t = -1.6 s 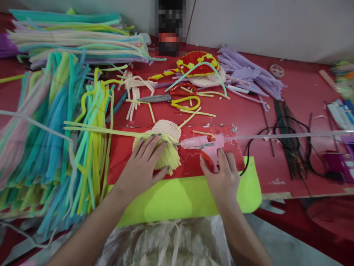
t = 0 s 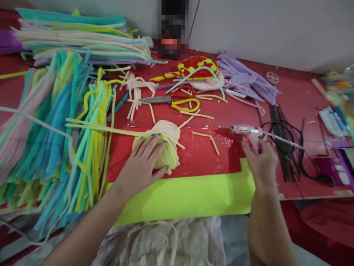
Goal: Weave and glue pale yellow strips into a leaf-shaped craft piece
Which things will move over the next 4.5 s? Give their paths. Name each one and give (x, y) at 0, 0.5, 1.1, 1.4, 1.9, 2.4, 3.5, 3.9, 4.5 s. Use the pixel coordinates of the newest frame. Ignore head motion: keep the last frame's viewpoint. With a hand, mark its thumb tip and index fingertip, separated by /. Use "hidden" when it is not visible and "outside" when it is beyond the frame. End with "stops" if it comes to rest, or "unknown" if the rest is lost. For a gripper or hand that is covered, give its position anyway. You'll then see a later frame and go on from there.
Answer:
right hand: (244, 141)/(255, 138) (185, 148)/(181, 145) (184, 152)/(177, 149) (183, 153)/(178, 150) (182, 154)/(177, 151) (181, 155)/(177, 153) (179, 166)/(174, 154) (174, 172)/(173, 155) (178, 169)/(178, 155)

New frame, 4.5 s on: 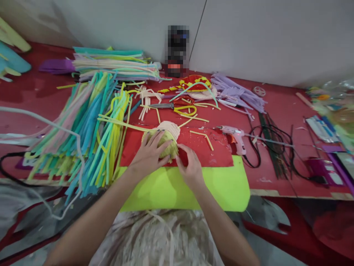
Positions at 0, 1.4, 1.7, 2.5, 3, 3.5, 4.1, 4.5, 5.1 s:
right hand: (178, 157)/(178, 146) (178, 156)/(176, 147) (178, 156)/(177, 147) (178, 157)/(176, 148) (178, 157)/(175, 148) (179, 155)/(176, 148) (180, 148)/(173, 142) (179, 148)/(173, 142) (187, 152)/(176, 141)

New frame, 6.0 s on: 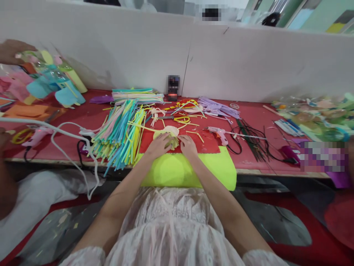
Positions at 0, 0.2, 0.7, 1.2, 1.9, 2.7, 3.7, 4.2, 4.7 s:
woven pale yellow and pink leaf piece: (168, 137) (169, 137) (168, 137) (168, 137) (168, 136) (167, 137) (170, 138) (176, 128) (185, 122)
right hand: (183, 142)/(176, 137) (182, 142)/(175, 137) (182, 142)/(176, 137) (181, 142)/(175, 138) (182, 142)/(176, 138) (174, 122)/(175, 118) (171, 124)/(171, 124) (185, 128)/(182, 128) (191, 126)/(189, 124)

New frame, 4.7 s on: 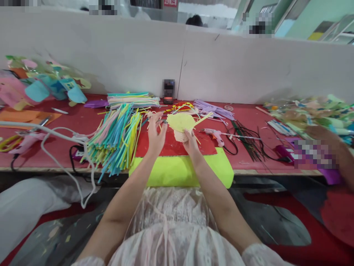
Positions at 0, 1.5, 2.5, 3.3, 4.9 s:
woven pale yellow and pink leaf piece: (181, 125) (175, 128) stops
left hand: (168, 125)/(165, 117) (159, 128)/(159, 127) (159, 128)/(159, 127) unknown
right hand: (186, 128)/(185, 127) (173, 136)/(178, 129) (173, 137)/(176, 129) stops

